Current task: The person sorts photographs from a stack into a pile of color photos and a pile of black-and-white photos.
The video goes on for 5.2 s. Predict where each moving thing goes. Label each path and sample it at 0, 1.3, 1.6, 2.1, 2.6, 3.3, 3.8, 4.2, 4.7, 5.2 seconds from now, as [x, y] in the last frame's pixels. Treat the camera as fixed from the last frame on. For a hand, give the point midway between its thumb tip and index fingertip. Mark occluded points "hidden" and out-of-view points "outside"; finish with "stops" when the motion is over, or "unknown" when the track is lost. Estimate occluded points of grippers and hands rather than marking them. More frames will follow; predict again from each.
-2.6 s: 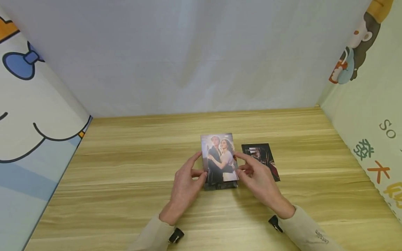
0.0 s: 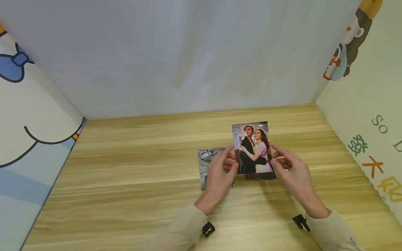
bright color photo of embracing couple: [252, 148] [260, 149] [261, 149] [261, 150] [261, 152] [260, 153] [259, 156] [258, 156] [257, 158] [257, 159]
left hand: [231, 152] [239, 155] [240, 155] [240, 156] [242, 157] [242, 157] [242, 158] [241, 158] [240, 160] [240, 167]
right hand: [265, 151] [272, 151] [273, 152] [272, 153] [272, 153] [269, 153] [267, 155] [265, 156] stops

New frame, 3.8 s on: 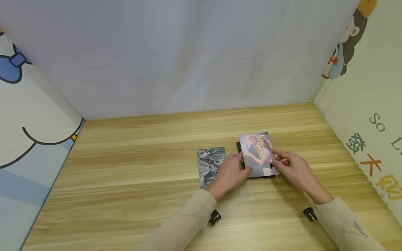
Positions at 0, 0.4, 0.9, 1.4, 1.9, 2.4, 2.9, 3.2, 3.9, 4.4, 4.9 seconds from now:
left hand: [241, 157] [240, 158] [240, 159] [239, 167] [240, 168] [240, 157] [233, 153] [225, 152] [204, 153] [197, 159] [197, 164]
right hand: [266, 154] [264, 155] [262, 156] [262, 156] [262, 158] [263, 156] [264, 150] [263, 148] [254, 147] [238, 153] [226, 162]

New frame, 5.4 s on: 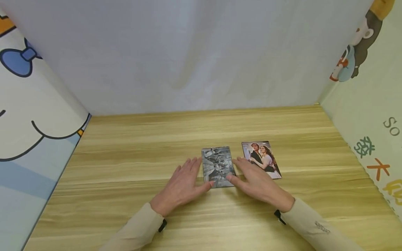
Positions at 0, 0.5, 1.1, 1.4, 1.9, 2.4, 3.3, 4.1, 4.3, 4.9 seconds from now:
black-and-white group photo: [219, 167] [219, 167] [219, 167] [219, 166] [219, 164] [218, 160] [215, 157] [212, 155] [210, 154] [205, 152]
left hand: [204, 167] [206, 167] [208, 169] [209, 169] [207, 166] [201, 159] [196, 156] [192, 155] [190, 154] [184, 153]

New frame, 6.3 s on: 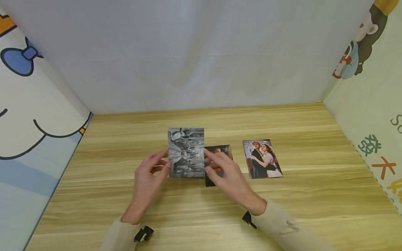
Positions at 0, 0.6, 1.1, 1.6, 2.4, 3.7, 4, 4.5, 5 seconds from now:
black-and-white group photo: [186, 153] [181, 157] [178, 158] [174, 158] [175, 160] [178, 168] [179, 169] [175, 163] [175, 163]
left hand: [169, 155] [164, 159] [162, 160] [158, 159] [161, 162] [163, 169] [164, 170] [168, 163] [183, 159]
right hand: [202, 157] [196, 160] [195, 159] [191, 162] [190, 165] [189, 168] [188, 169] [196, 165] [208, 163]

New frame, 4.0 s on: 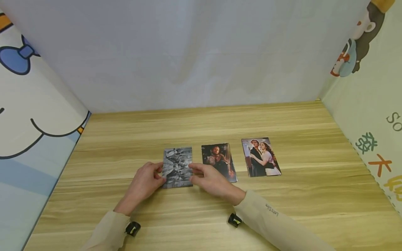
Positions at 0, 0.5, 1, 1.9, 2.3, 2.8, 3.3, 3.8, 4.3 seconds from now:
black-and-white group photo: [178, 167] [173, 158] stops
dark color photo of couple in warm light: [218, 163] [218, 163] [218, 163] [218, 163] [218, 163] [218, 163] [214, 156] stops
left hand: [163, 169] [168, 162] [183, 158] [201, 160] [206, 162] stops
right hand: [188, 167] [196, 164] [208, 161] [224, 160] [225, 161] [219, 156] [218, 159] stops

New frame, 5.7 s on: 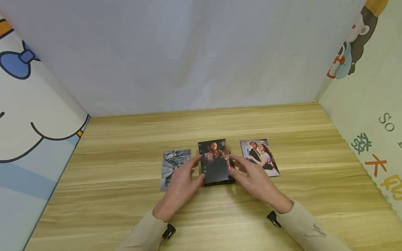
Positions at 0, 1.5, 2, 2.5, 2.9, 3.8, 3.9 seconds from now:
dark color photo of couple in warm light: [215, 160] [220, 156] [224, 152] [227, 151] [233, 150] [248, 148] [249, 149]
left hand: [201, 163] [202, 159] [206, 156] [210, 156] [214, 155] [229, 153] [231, 153]
right hand: [225, 160] [234, 155] [238, 153] [243, 152] [247, 151] [262, 150] [263, 150]

